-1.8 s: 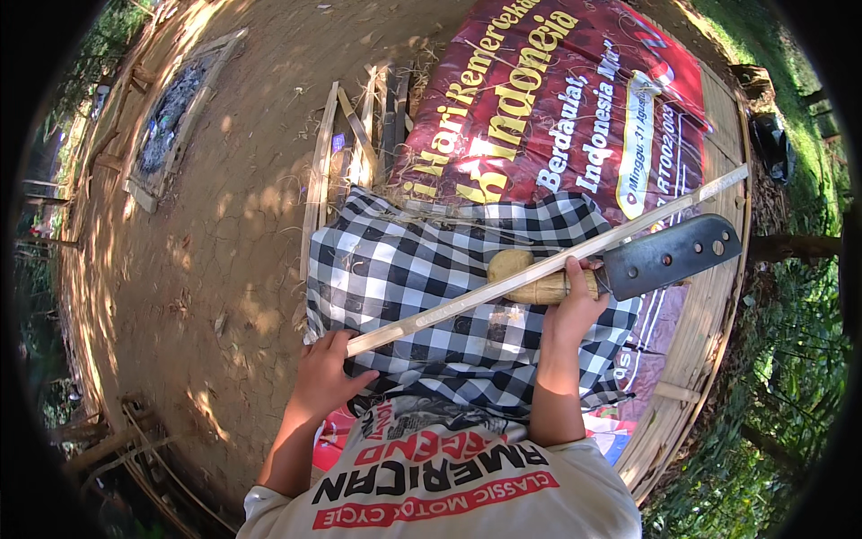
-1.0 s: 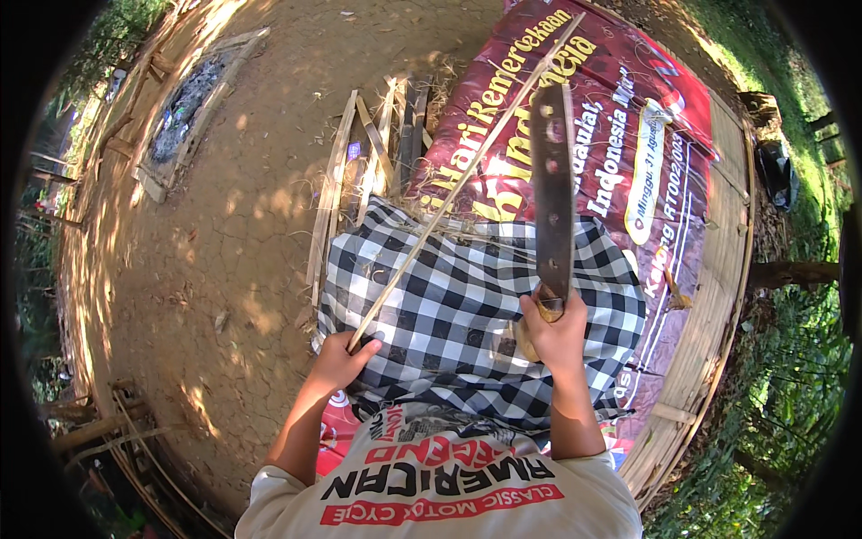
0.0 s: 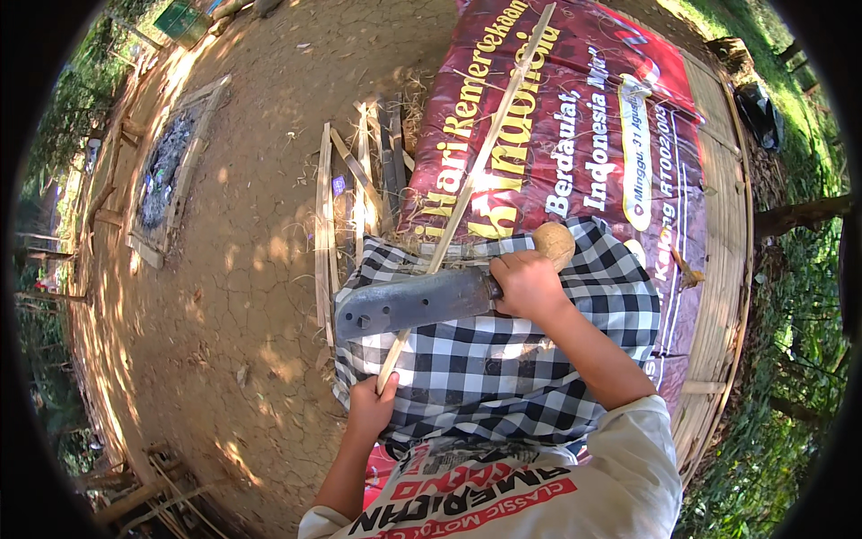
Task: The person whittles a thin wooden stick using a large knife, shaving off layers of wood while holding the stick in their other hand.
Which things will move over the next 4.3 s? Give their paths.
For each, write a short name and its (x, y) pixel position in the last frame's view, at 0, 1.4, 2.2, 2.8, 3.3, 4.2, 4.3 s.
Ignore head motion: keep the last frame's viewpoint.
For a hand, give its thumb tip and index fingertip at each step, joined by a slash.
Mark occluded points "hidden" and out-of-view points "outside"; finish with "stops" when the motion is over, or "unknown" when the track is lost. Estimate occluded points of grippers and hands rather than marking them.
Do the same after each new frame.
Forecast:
long thin wooden stick: (466, 193) (476, 198) (480, 214) (465, 212) (475, 220) (466, 211) (455, 206)
large knife with wooden handle: (451, 294) (516, 181) (549, 186) (461, 273) (544, 169) (546, 159) (507, 186)
left hand: (395, 376)/(386, 396) (394, 378)/(381, 398) (378, 410)/(369, 415) (369, 415)/(364, 422) (364, 412)/(362, 417) (358, 407)/(355, 412) (357, 408)/(355, 413)
right hand: (500, 287)/(503, 275) (548, 216)/(554, 206) (584, 215)/(591, 208) (510, 273)/(511, 256) (577, 203)/(585, 189) (578, 193)/(586, 184) (548, 220)/(554, 203)

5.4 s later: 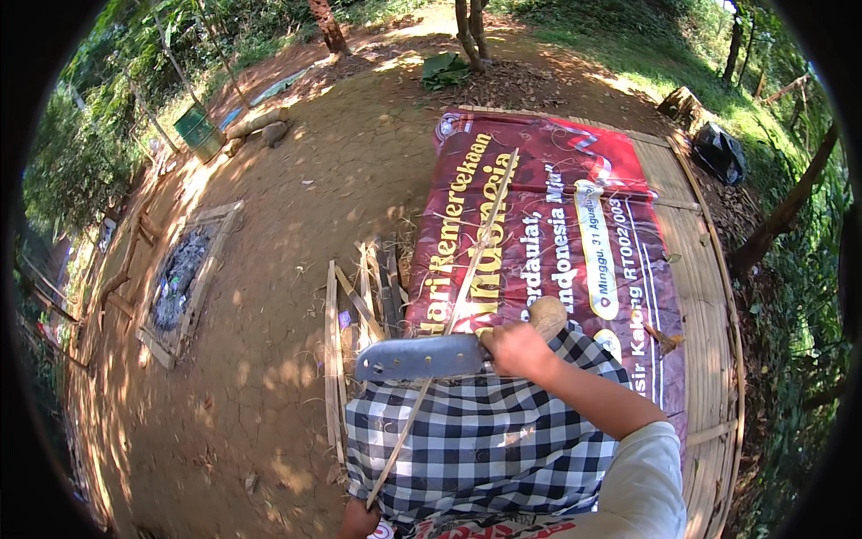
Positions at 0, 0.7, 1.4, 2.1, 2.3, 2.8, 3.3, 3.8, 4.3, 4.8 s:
long thin wooden stick: (447, 331) (471, 334) (450, 327) (471, 343) (468, 340) (460, 312) (453, 332) (468, 350) (437, 340) (439, 331)
large knife with wooden handle: (458, 354) (536, 241) (475, 323) (494, 325) (462, 378) (652, 200) (587, 265) (590, 286) (596, 302) (570, 304)
left hand: (374, 504)/(370, 506) (380, 499)/(376, 499) (370, 506)/(367, 503) (372, 503)/(370, 496) (366, 506)/(364, 499) (373, 496)/(371, 488) (372, 513)/(368, 511) stops
right hand: (498, 351)/(494, 339) (568, 266)/(570, 258) (517, 313)/(516, 301) (534, 329)/(536, 317) (503, 357)/(500, 345) (662, 233)/(669, 234) (587, 293)/(587, 294) (600, 298)/(585, 305) (607, 301)/(599, 301) (573, 311)/(560, 305)

